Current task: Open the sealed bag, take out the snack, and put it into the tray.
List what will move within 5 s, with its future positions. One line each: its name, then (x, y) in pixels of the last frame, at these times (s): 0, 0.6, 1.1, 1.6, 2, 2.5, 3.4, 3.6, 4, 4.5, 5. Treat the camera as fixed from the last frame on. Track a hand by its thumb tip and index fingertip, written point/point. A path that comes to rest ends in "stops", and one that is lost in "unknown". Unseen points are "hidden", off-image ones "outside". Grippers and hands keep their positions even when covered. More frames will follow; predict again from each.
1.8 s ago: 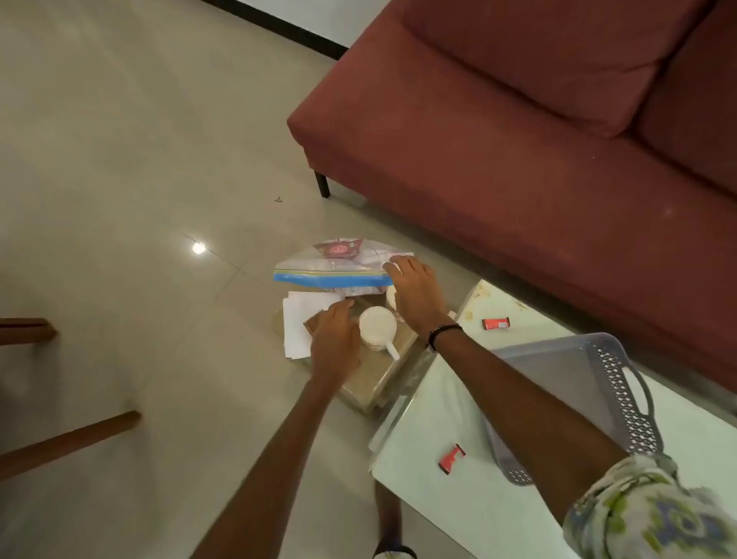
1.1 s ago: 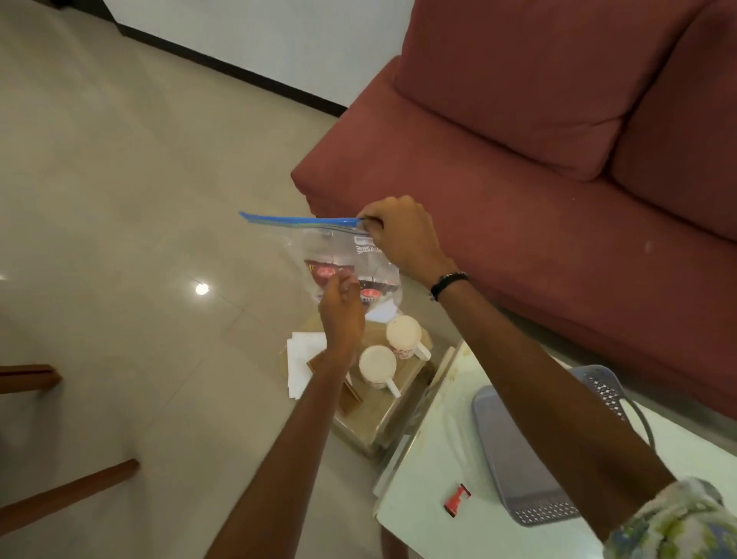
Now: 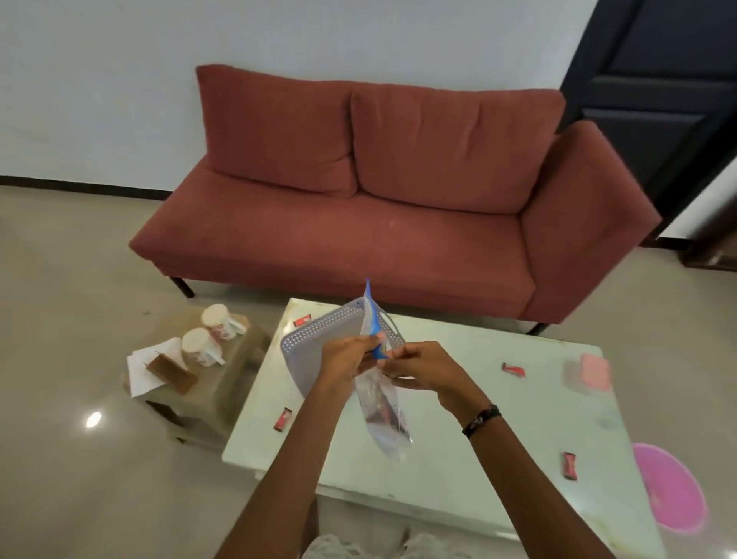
clear zip bag with blue seal: (381, 386) (427, 412) (445, 413) (424, 414) (434, 423) (431, 437) (445, 438) (436, 452) (438, 440) (439, 451) (451, 450)
left hand: (383, 336)/(381, 342) (454, 350)/(446, 364) (453, 350)/(448, 364) (450, 348)/(444, 361) (437, 373)/(439, 386) (437, 393)/(446, 417) (449, 395)/(460, 420) (444, 410)/(439, 429) (421, 385)/(416, 401) (441, 402)/(422, 376) (431, 378)/(426, 390)
right hand: (379, 363)/(382, 364) (453, 365)/(444, 376) (446, 363)/(447, 375) (448, 377)/(444, 382) (432, 383)/(432, 385) (447, 402)/(452, 422) (454, 390)/(456, 399) (452, 397)/(454, 398) (481, 417)/(485, 420) (449, 398)/(450, 402) (491, 408)/(489, 407)

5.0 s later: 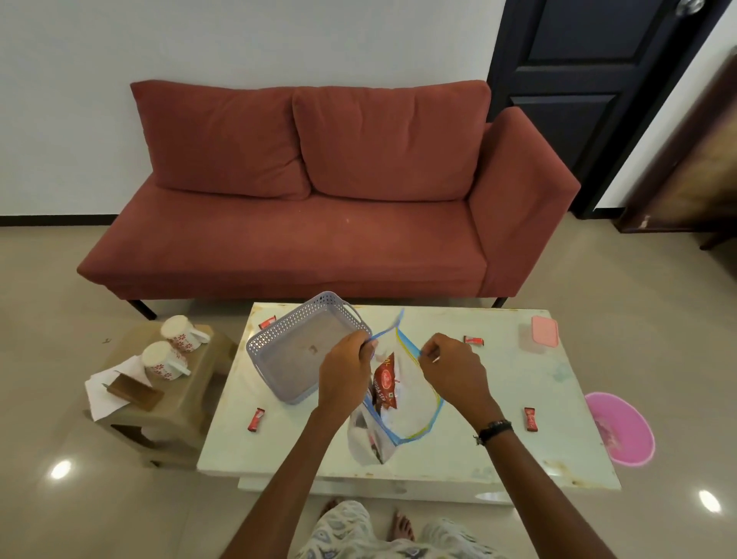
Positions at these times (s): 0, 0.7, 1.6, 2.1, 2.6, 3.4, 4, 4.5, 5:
clear zip bag with blue seal: (394, 398) (375, 398) (338, 375) (292, 323) (279, 308) (280, 315) (279, 331) (269, 338) (273, 323)
salted peanuts packet: hidden hidden (343, 374) (308, 273) (325, 293) (317, 293) stops
red and yellow aloo bhujia packet: hidden hidden hidden hidden hidden (272, 314) (279, 344) (274, 338) (301, 272)
left hand: (369, 336)/(367, 349) (341, 341)/(346, 356) (296, 329)/(303, 342) (242, 299)/(248, 309) (244, 302)/(249, 309) (253, 314)/(258, 322) (249, 334)/(255, 344) (240, 328)/(245, 335) (243, 314)/(247, 321)
right hand: (426, 355)/(425, 355) (401, 349)/(401, 353) (350, 353)/(352, 356) (323, 250)/(323, 256) (331, 276)/(331, 279) (323, 286)/(322, 284) (270, 355)/(268, 361) (280, 332)/(284, 334) (311, 272)/(315, 277)

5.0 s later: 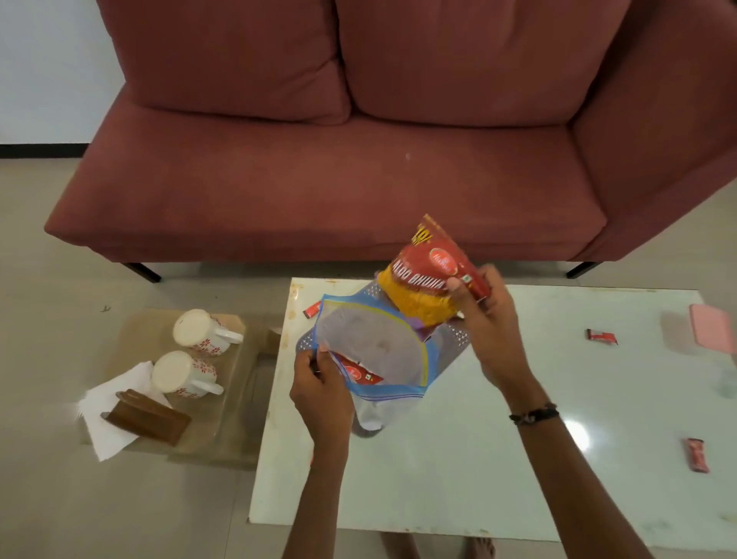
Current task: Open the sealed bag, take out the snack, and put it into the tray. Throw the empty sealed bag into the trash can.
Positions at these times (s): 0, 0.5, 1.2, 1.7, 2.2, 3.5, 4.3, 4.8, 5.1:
clear zip bag with blue seal: (371, 360) (380, 349) (375, 356) (369, 380) (376, 354) (427, 337) outside outside outside
red and yellow aloo bhujia packet: (430, 278) (433, 309) (453, 319) stops
red and yellow aloo bhujia packet: (357, 371) (360, 363) (359, 361) (350, 366) (394, 326) (422, 320) stops
left hand: (319, 347)/(326, 355) (334, 342)/(339, 351) (334, 354)/(343, 369) (323, 369)/(334, 381) (331, 349)/(338, 359) (397, 344)/(410, 348) (720, 401)/(710, 384) (711, 354)/(730, 374) outside
right hand: (450, 279)/(460, 290) (446, 307)/(452, 312) (363, 335)/(358, 338) (340, 373)/(359, 359) (391, 330)/(404, 302) (430, 403)/(444, 351) outside outside outside

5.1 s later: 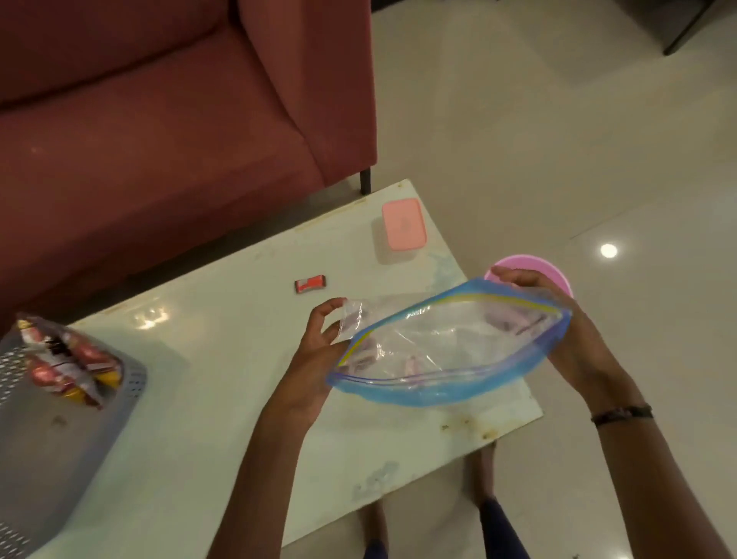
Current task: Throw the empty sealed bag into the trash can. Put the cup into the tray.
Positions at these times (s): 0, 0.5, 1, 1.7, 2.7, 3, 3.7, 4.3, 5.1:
clear zip bag with blue seal: (443, 343) (584, 288) (518, 286) (522, 297) (522, 297) (522, 297) hidden hidden hidden
left hand: (371, 344)/(352, 301) (551, 285)/(529, 258) (544, 304)/(533, 288) (530, 280)/(527, 269) outside outside outside outside outside
right hand: (529, 293)/(503, 282) (620, 288)/(618, 266) (520, 317)/(514, 296) (547, 281)/(550, 262) outside outside outside outside outside

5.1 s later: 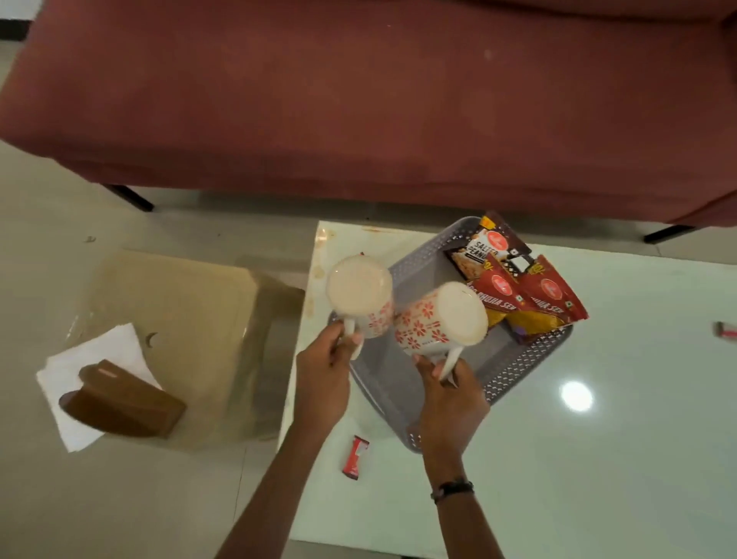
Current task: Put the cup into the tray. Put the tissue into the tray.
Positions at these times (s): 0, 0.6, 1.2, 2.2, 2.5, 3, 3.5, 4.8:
white mug with red flowers: (362, 295) (436, 306) stops
white mug with red flowers: (443, 319) (482, 345) (470, 350) stops
brown wooden napkin holder: (122, 402) (122, 402) (122, 402) (122, 395) (121, 395) (292, 361) (393, 371) (385, 370)
left hand: (358, 332)/(358, 342) (421, 327)/(419, 321) (415, 322)/(418, 317) (127, 428)/(88, 409) (115, 439)/(91, 409) (298, 402)/(281, 369) (404, 398)/(387, 377) (90, 416)/(68, 403)
right hand: (419, 357)/(429, 366) (462, 374)/(467, 369) (431, 366)/(444, 368) (136, 397)/(136, 379) (133, 400)/(135, 389) (322, 397)/(315, 383) (416, 393)/(412, 380) (123, 398)/(105, 375)

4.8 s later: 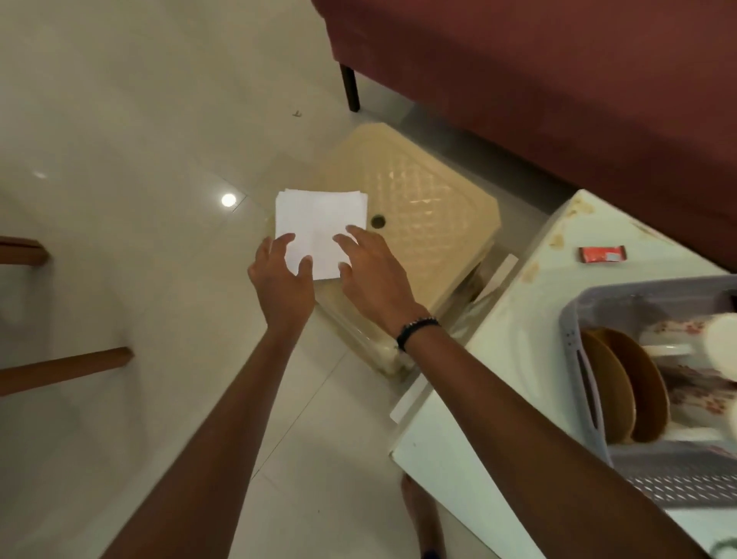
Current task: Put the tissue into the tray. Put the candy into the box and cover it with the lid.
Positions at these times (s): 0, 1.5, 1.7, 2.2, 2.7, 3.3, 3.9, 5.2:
white mug with red flowers: (708, 348) (708, 348) (708, 348) (708, 348) (708, 348) (708, 348) (716, 349) outside
white mug with red flowers: (712, 415) (712, 415) (712, 415) (712, 415) (712, 415) (712, 415) (714, 418) outside
brown wooden napkin holder: (622, 386) (622, 386) (622, 386) (622, 386) (622, 386) (622, 386) (590, 383) outside
stack of white tissues: (319, 231) (468, 336) (577, 399) (642, 384) (636, 384) (662, 409) (624, 394) outside
gray perforated plastic tray: (679, 392) (679, 392) (679, 392) (679, 392) (679, 392) (679, 392) (702, 387) outside
left hand: (306, 259)/(292, 238) (471, 335)/(456, 308) (577, 406)/(541, 369) (659, 401)/(635, 398) (663, 413)/(632, 406) (623, 396)/(598, 372) (606, 388)/(604, 388) outside
right hand: (346, 259)/(338, 230) (488, 339)/(491, 326) (597, 407)/(618, 387) (686, 384)/(681, 379) (646, 390)/(656, 393) outside outside outside

